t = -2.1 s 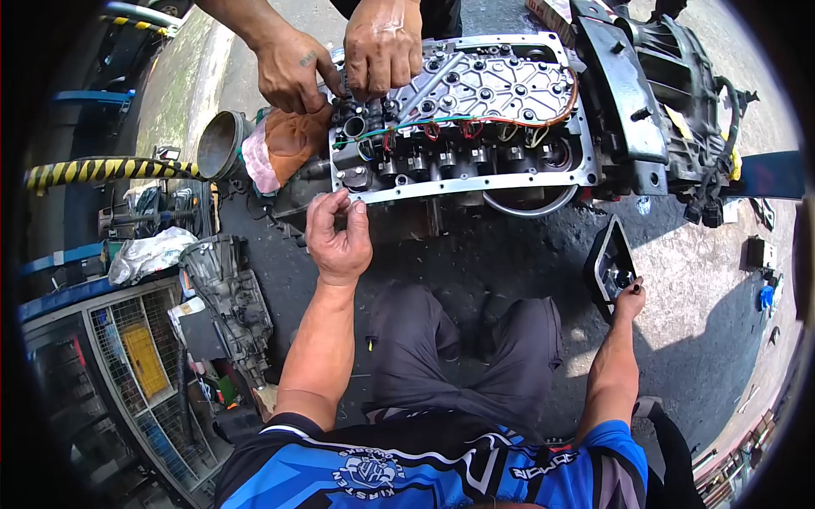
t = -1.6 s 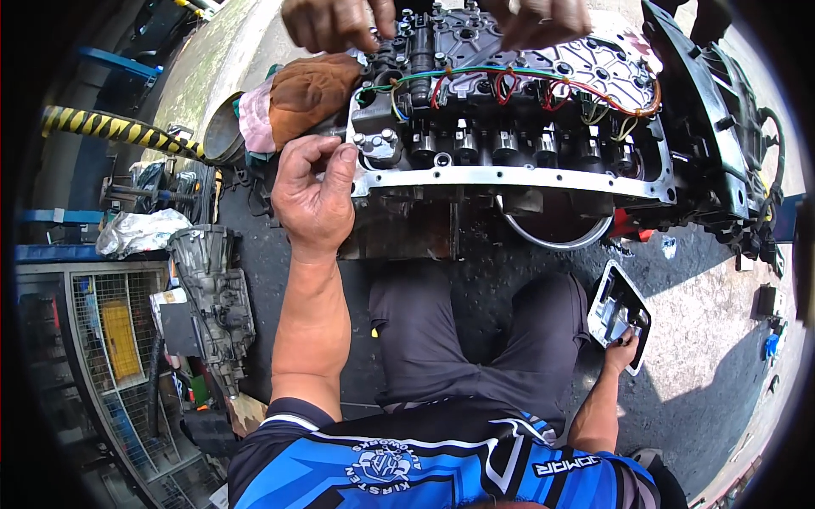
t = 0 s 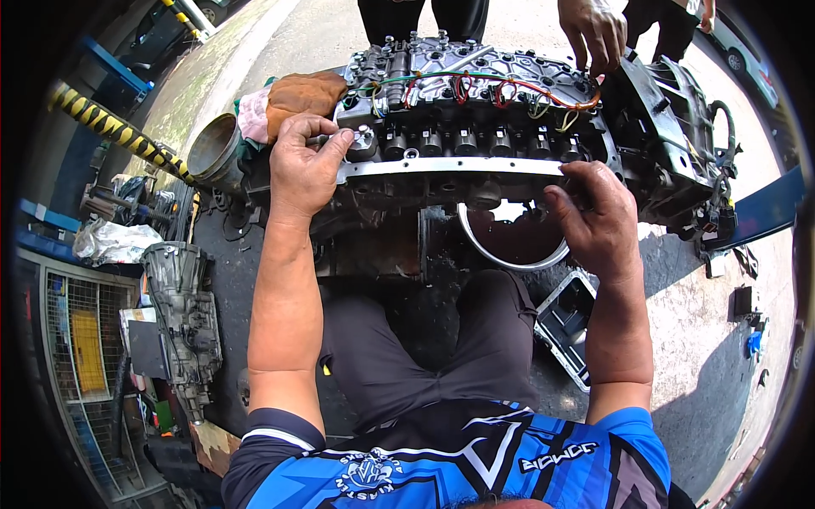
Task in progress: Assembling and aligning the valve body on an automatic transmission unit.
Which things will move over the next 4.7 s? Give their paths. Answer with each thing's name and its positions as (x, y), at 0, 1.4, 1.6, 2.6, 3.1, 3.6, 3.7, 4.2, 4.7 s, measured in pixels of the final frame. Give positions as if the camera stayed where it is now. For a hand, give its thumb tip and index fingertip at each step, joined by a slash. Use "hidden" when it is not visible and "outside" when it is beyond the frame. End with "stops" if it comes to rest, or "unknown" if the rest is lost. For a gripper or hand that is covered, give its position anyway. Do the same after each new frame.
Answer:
right hand: (550, 194)/(564, 173) (366, 146)/(368, 138) (368, 144)/(371, 137) (370, 146)/(372, 140) (370, 148)/(370, 138) (368, 144)/(368, 130) (366, 142)/(366, 128) (364, 145)/(365, 129) (369, 167)/(381, 151)

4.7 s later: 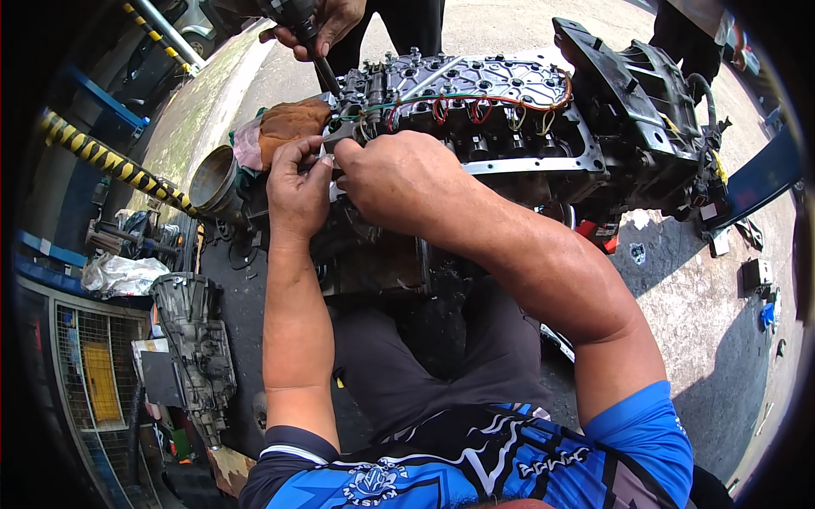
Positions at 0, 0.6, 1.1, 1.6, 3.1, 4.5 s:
left hand: (325, 159)/(320, 146) (375, 148)/(369, 132) (364, 154)/(366, 142) (362, 163)/(363, 155) (362, 170)/(363, 161) (362, 174)/(365, 164)
right hand: (357, 184)/(367, 168) (451, 146)/(458, 130) (450, 141)/(458, 129) (458, 138)/(473, 131) (492, 175)/(508, 165) (490, 181)/(511, 175)

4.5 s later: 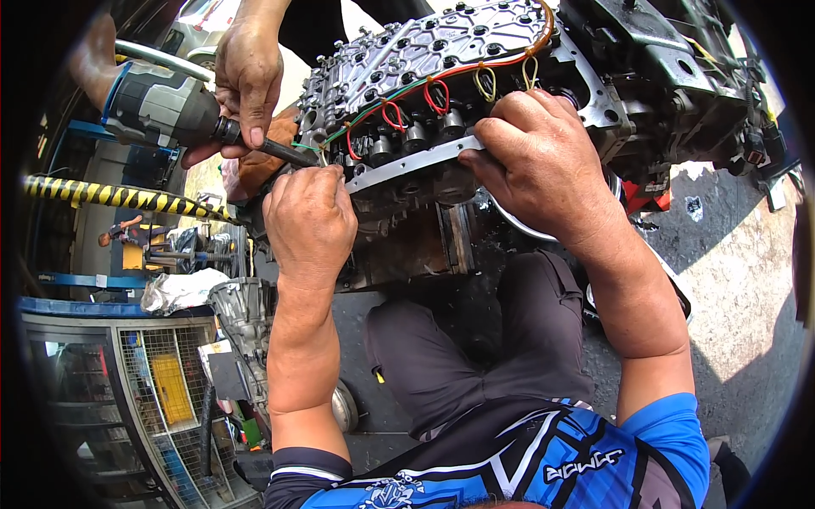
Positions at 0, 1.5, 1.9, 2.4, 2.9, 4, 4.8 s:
left hand: (339, 180)/(337, 171) (345, 180)/(333, 185) (349, 178)/(335, 181) (345, 175)/(329, 176) (360, 165)/(363, 146) (367, 168)/(366, 158) (372, 171)/(368, 165)

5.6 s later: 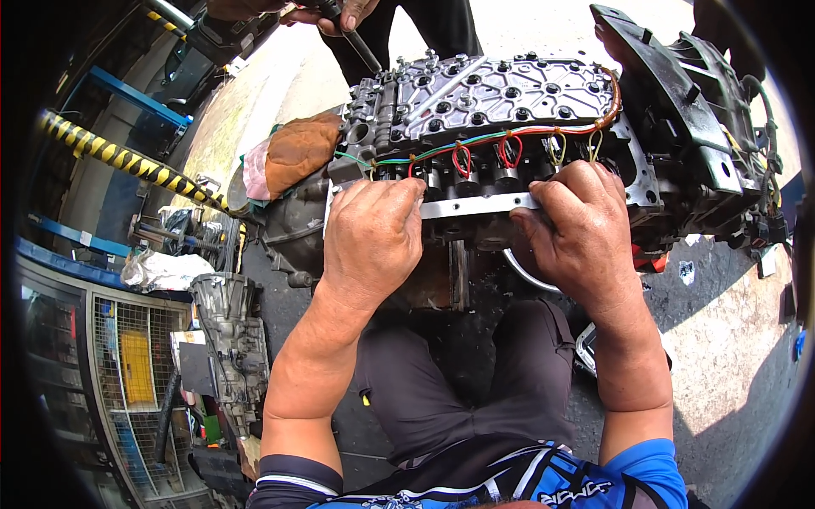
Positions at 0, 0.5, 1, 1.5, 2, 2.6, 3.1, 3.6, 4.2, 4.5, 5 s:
left hand: (417, 200)/(417, 192) (416, 199)/(414, 194) (414, 199)/(414, 189) (411, 197)/(417, 188) (415, 192)/(408, 190) (416, 191)/(406, 191) (433, 189)/(417, 177) (461, 173)/(460, 152) (448, 178)/(448, 165) (439, 186)/(441, 177) (445, 177)/(445, 144)
right hand: (528, 218)/(544, 200) (524, 217)/(546, 210) (523, 218)/(550, 215) (525, 218)/(540, 200) (522, 218)/(549, 216) (523, 219)/(548, 216) (519, 215)/(541, 207) (515, 212)/(536, 205) stops

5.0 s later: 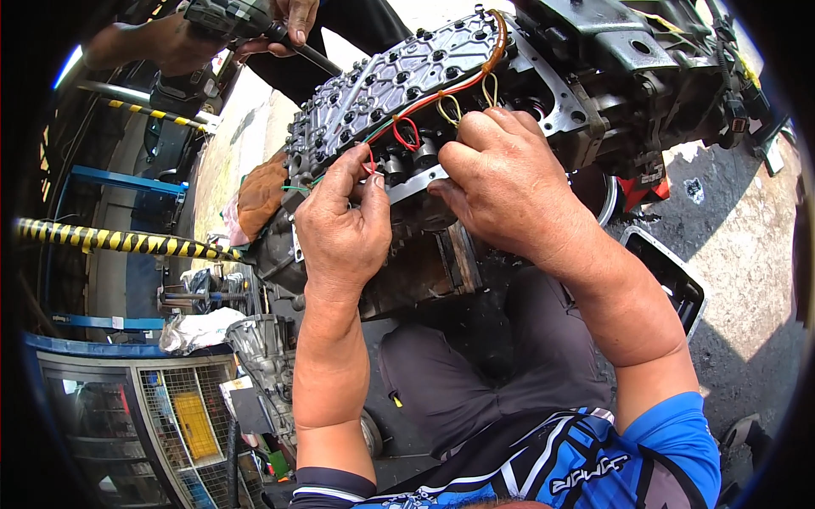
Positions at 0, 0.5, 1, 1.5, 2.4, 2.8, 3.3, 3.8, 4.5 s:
left hand: (373, 179)/(363, 150) (374, 178)/(367, 159) (381, 184)/(377, 173) (386, 187)/(382, 181) (392, 176)/(382, 168) (402, 175)/(393, 166) (402, 172)/(393, 164) (390, 174)/(381, 167) (385, 179)/(376, 172)
right hand: (445, 187)/(458, 170) (491, 128)/(493, 92) (506, 114)/(505, 85) (504, 120)/(506, 90) (516, 112)/(502, 55) (512, 101)/(515, 59) (505, 104)/(514, 69) (499, 118)/(493, 74) (503, 121)/(492, 72)

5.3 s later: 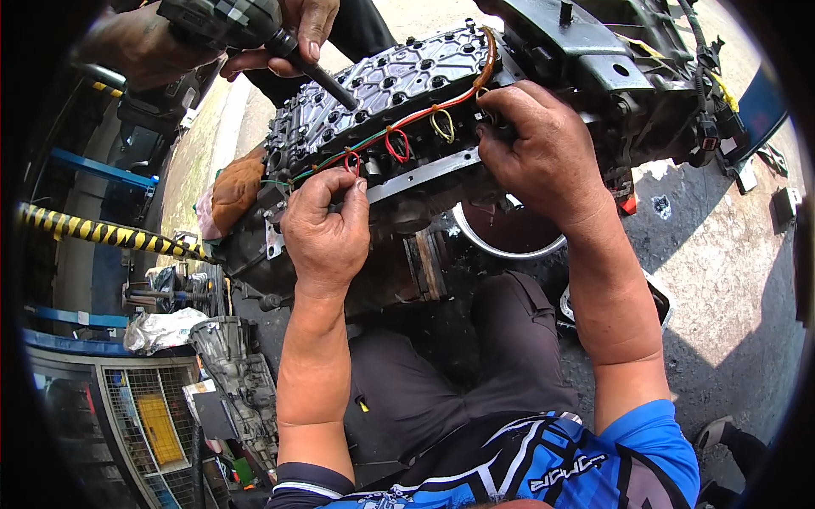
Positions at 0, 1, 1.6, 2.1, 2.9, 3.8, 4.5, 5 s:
left hand: (358, 183)/(350, 178) (359, 182)/(352, 184) (358, 180)/(353, 182) (360, 184)/(355, 187) (369, 178)/(358, 174) (407, 134)/(414, 120) (358, 171)/(346, 164) (361, 179)/(346, 174)
right hand: (487, 130)/(488, 102) (489, 138)/(490, 102) (489, 146)/(508, 123) (496, 145)/(508, 118) (500, 143)/(510, 112) (472, 106)/(489, 65) (489, 131)/(503, 112) (503, 132)/(513, 115)

